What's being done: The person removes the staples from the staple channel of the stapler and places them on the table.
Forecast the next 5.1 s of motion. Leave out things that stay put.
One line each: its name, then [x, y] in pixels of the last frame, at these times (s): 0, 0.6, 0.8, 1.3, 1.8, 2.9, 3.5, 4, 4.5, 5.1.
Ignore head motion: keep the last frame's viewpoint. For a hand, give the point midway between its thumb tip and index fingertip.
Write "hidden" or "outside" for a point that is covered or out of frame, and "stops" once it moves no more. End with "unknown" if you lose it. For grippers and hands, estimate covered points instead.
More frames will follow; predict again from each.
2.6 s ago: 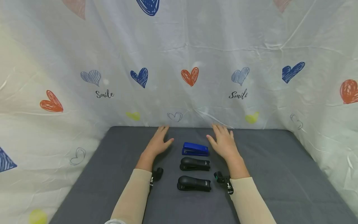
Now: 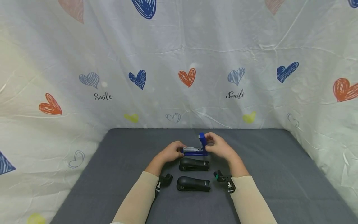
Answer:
blue stapler: [196, 151] [199, 151] [201, 151] [204, 150] [204, 151] [201, 150] [196, 152] stops
right hand: [203, 143] [209, 143] [213, 144] [218, 148] [219, 150] [207, 140] [198, 150] [196, 151] [195, 150] [193, 148]

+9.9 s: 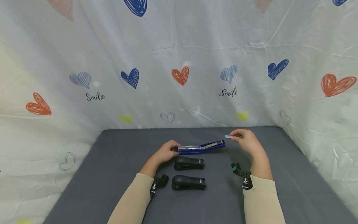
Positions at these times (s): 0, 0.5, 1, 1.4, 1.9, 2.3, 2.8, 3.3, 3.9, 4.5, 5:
blue stapler: [200, 149] [199, 149] [199, 149] [199, 149] [199, 149] [200, 149] [200, 149] [199, 150] [190, 151] [191, 150] [200, 148]
silver strip of staples: [229, 137] [231, 140] [231, 146] [230, 149] stops
right hand: [230, 137] [233, 140] [232, 147] [232, 149] [232, 151] [233, 145] [225, 133] [204, 135] [188, 148] [185, 151] [181, 147]

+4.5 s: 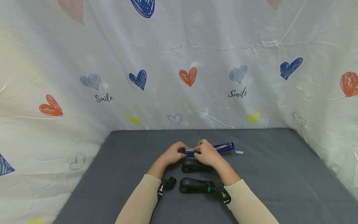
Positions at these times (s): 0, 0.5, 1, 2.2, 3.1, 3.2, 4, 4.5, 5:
blue stapler: [199, 152] [208, 150] stops
silver strip of staples: [190, 150] [189, 149] [188, 148] [219, 133] [246, 143] [247, 144] [249, 153] stops
right hand: [192, 153] [188, 149] [187, 148] [220, 133] [248, 143] [250, 145] [252, 149] [243, 136] [219, 138]

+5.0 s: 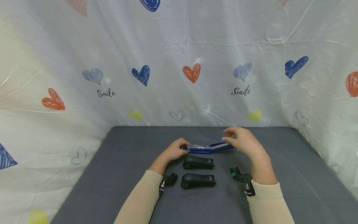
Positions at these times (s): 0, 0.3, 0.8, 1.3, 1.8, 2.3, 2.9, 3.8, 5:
black stapler: [198, 162] [198, 162] [198, 162] [198, 162] [195, 164] [198, 162] [202, 162] [208, 164] [209, 164]
left hand: [188, 149] [188, 149] [188, 149] [181, 151] [186, 166] stops
right hand: [222, 136] [204, 144] [195, 162] [196, 162] [195, 163] [196, 160] [205, 156] [220, 159] [217, 153]

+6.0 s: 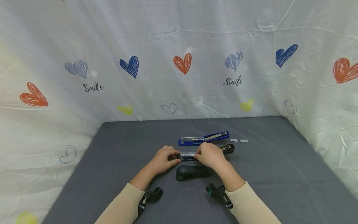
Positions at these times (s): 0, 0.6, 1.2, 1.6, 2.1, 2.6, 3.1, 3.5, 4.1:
silver strip of staples: [192, 154] [191, 153] [190, 153] [190, 153] [192, 150] [206, 141] [220, 138] [232, 138] [238, 149]
right hand: [194, 158] [193, 158] [192, 155] [190, 152] [193, 149] [207, 141] [222, 138] [233, 139] [240, 150]

